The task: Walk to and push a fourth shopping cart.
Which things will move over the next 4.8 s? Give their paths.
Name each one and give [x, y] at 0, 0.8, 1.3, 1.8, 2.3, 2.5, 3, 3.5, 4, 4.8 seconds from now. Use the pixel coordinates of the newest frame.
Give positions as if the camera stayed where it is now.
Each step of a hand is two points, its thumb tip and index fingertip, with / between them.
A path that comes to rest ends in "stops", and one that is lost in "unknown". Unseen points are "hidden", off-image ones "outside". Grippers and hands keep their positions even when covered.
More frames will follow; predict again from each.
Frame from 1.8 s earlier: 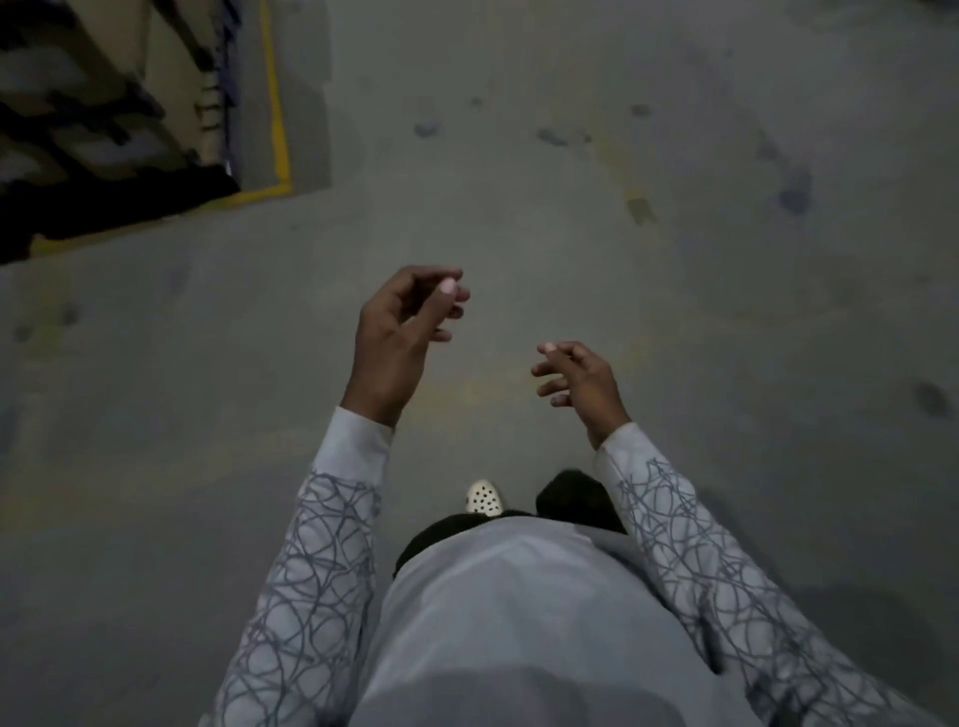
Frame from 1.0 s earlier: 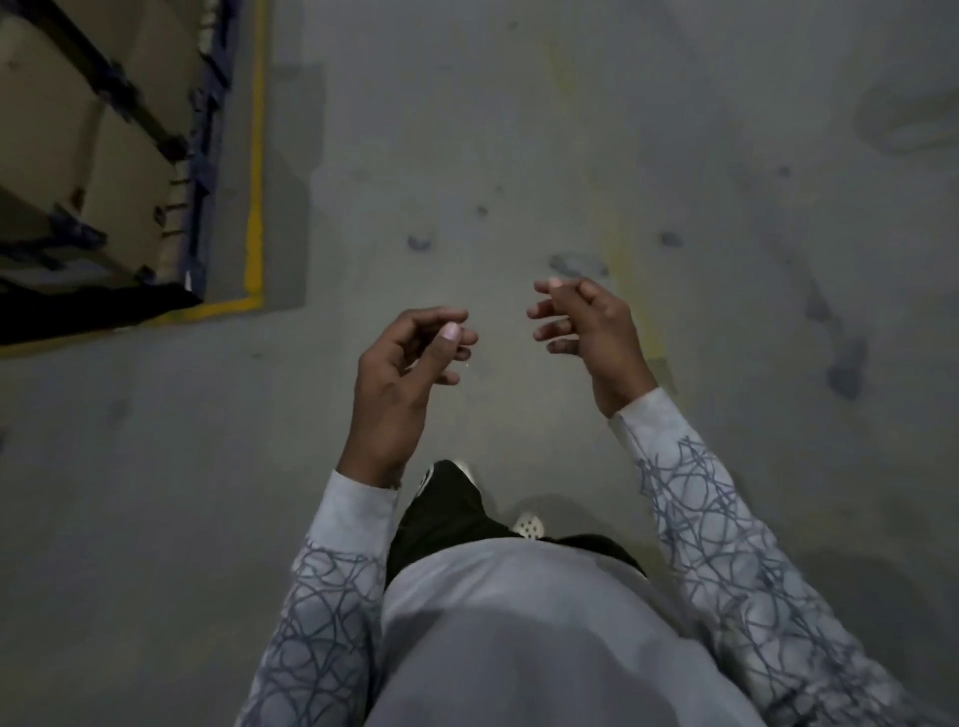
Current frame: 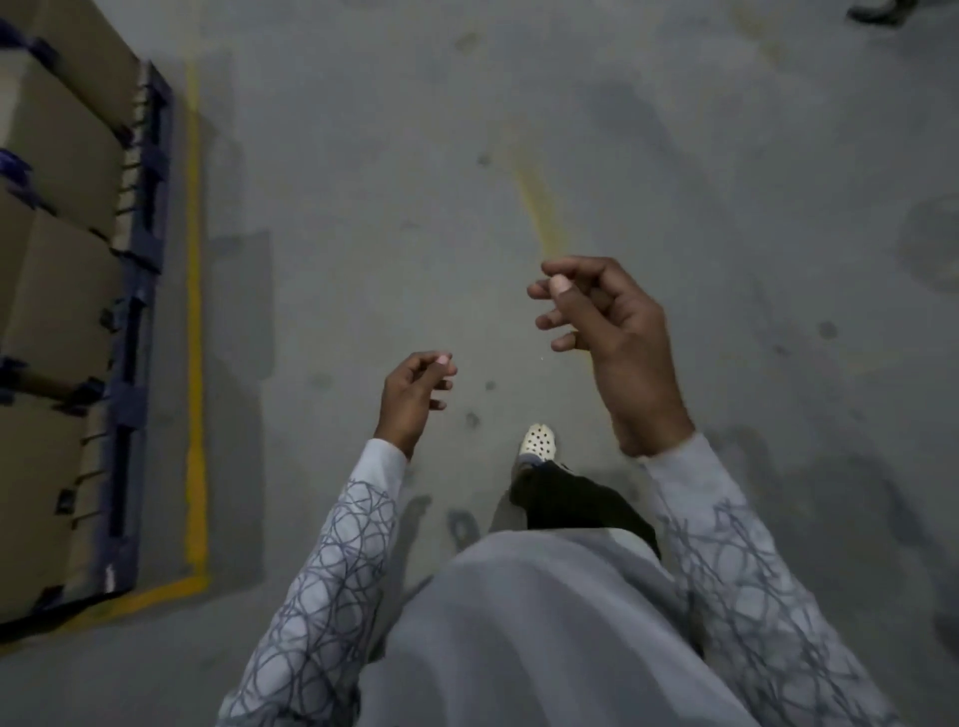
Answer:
left hand: [444, 365]/[451, 363] outside outside outside outside outside outside outside outside outside
right hand: [555, 289]/[546, 276] [458, 116]/[457, 122] outside outside outside outside outside outside outside outside

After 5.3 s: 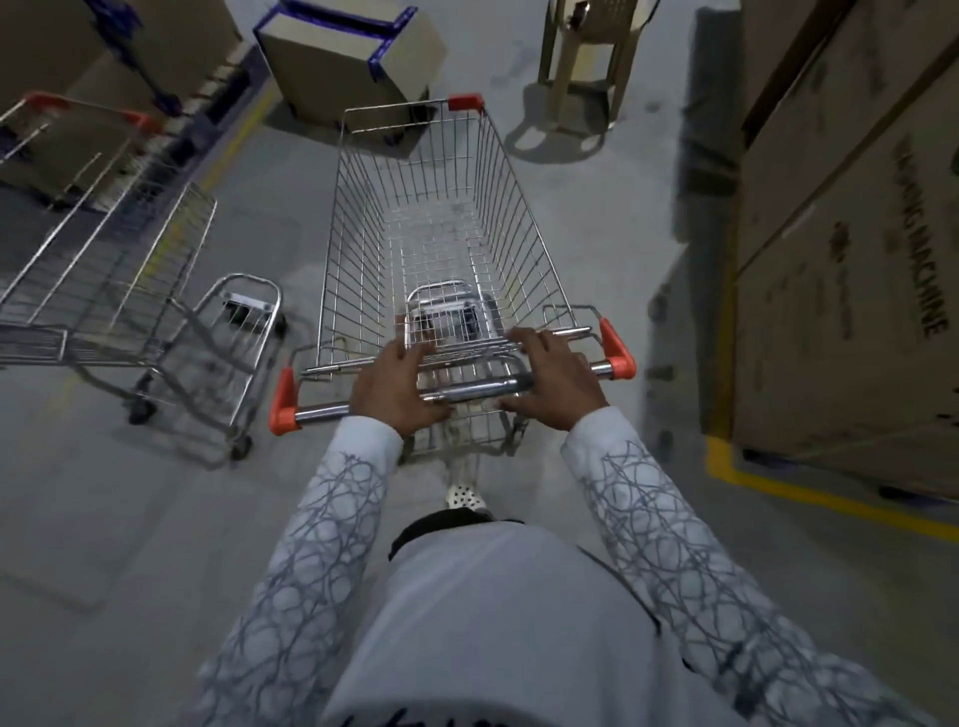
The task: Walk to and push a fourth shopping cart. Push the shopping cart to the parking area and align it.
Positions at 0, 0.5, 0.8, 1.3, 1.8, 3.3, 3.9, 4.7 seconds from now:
metal shopping cart with red handle ends: [442, 267] [437, 228] [444, 203] [480, 192] [459, 235] [326, 584] outside outside
left hand: [449, 411]/[428, 358] [444, 373]/[428, 366] [459, 337]/[438, 330] [500, 314]/[480, 321] [545, 344]/[523, 353] [493, 632]/[498, 657] outside outside
right hand: [496, 404]/[509, 344] [525, 354]/[541, 346] [538, 310]/[548, 306] [566, 280]/[574, 274] [588, 288]/[595, 278] [463, 468]/[460, 445] [268, 576]/[245, 550] outside

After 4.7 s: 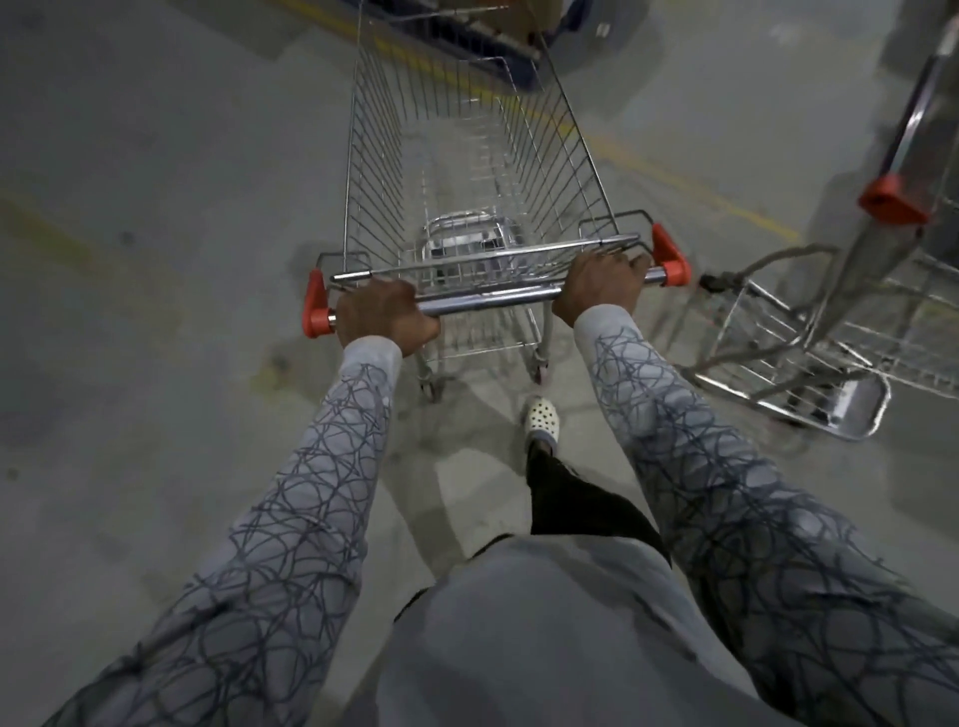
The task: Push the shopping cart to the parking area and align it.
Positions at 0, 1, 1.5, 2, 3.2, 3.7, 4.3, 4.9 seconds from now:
metal shopping cart with red handle ends: [465, 183] outside outside outside outside outside outside outside
left hand: [428, 316]/[408, 312] [257, 3]/[245, 14] outside outside outside outside outside outside
right hand: [572, 286]/[587, 272] outside outside outside outside outside outside outside

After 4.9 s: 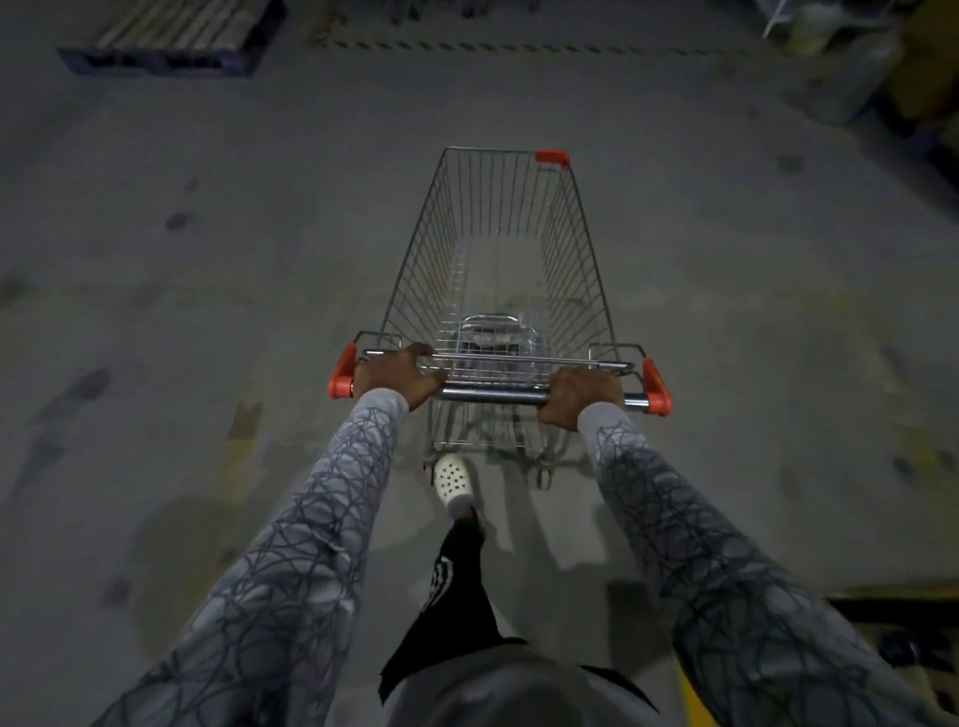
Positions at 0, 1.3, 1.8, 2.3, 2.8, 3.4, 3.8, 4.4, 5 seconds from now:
metal shopping cart with red handle ends: [499, 282] [527, 20] outside outside outside outside outside outside outside
left hand: [443, 371]/[432, 355] [501, 27]/[494, 33] outside outside outside outside outside outside outside
right hand: [537, 413]/[556, 395] [559, 39]/[566, 46] outside outside outside outside outside outside outside

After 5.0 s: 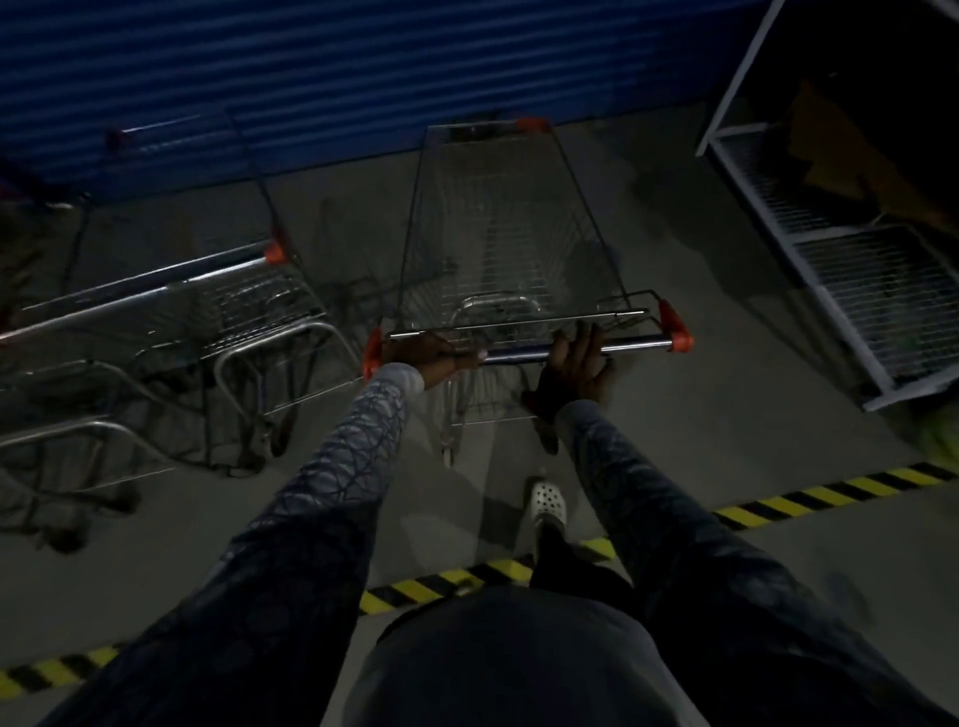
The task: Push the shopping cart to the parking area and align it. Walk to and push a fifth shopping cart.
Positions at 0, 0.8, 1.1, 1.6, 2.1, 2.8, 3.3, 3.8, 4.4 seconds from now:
metal shopping cart with red handle ends: [499, 252] [438, 177] [417, 169] [427, 189] [439, 217] hidden hidden hidden hidden
left hand: [489, 350]/[468, 354] [435, 232]/[411, 245] [407, 221]/[386, 237] unknown
right hand: [521, 399]/[563, 336] [491, 265]/[497, 202] [467, 266]/[476, 197] [471, 341]/[496, 336] [623, 516]/[647, 527] outside unknown

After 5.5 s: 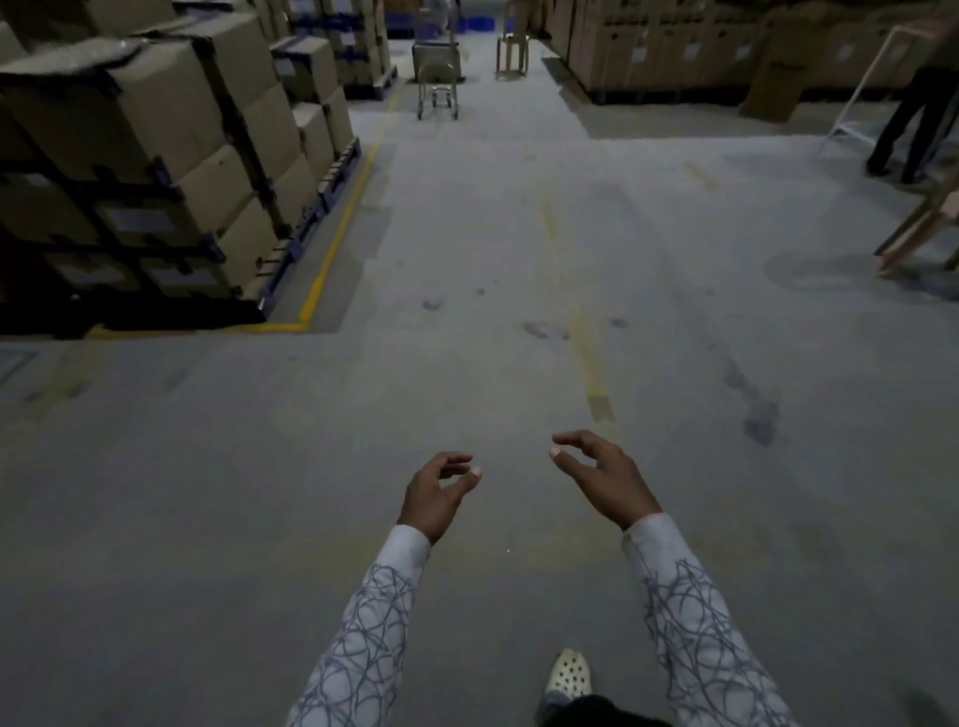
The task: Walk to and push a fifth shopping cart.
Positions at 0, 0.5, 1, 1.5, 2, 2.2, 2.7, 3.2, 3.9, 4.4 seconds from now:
left hand: [477, 475]/[473, 462] [463, 337]/[459, 332] [452, 212]/[451, 210] [445, 168]/[443, 166] [417, 151]/[416, 151] [411, 117]/[411, 116] [430, 32]/[430, 33] [432, 47]/[432, 47] [428, 33]/[429, 35] outside
right hand: [552, 451]/[550, 439] [513, 269]/[510, 268] [505, 207]/[505, 208] [497, 152]/[496, 154] [456, 108]/[455, 111] [447, 98]/[446, 100] [465, 113]/[464, 112] [462, 38]/[463, 39] outside [451, 27]/[452, 30]

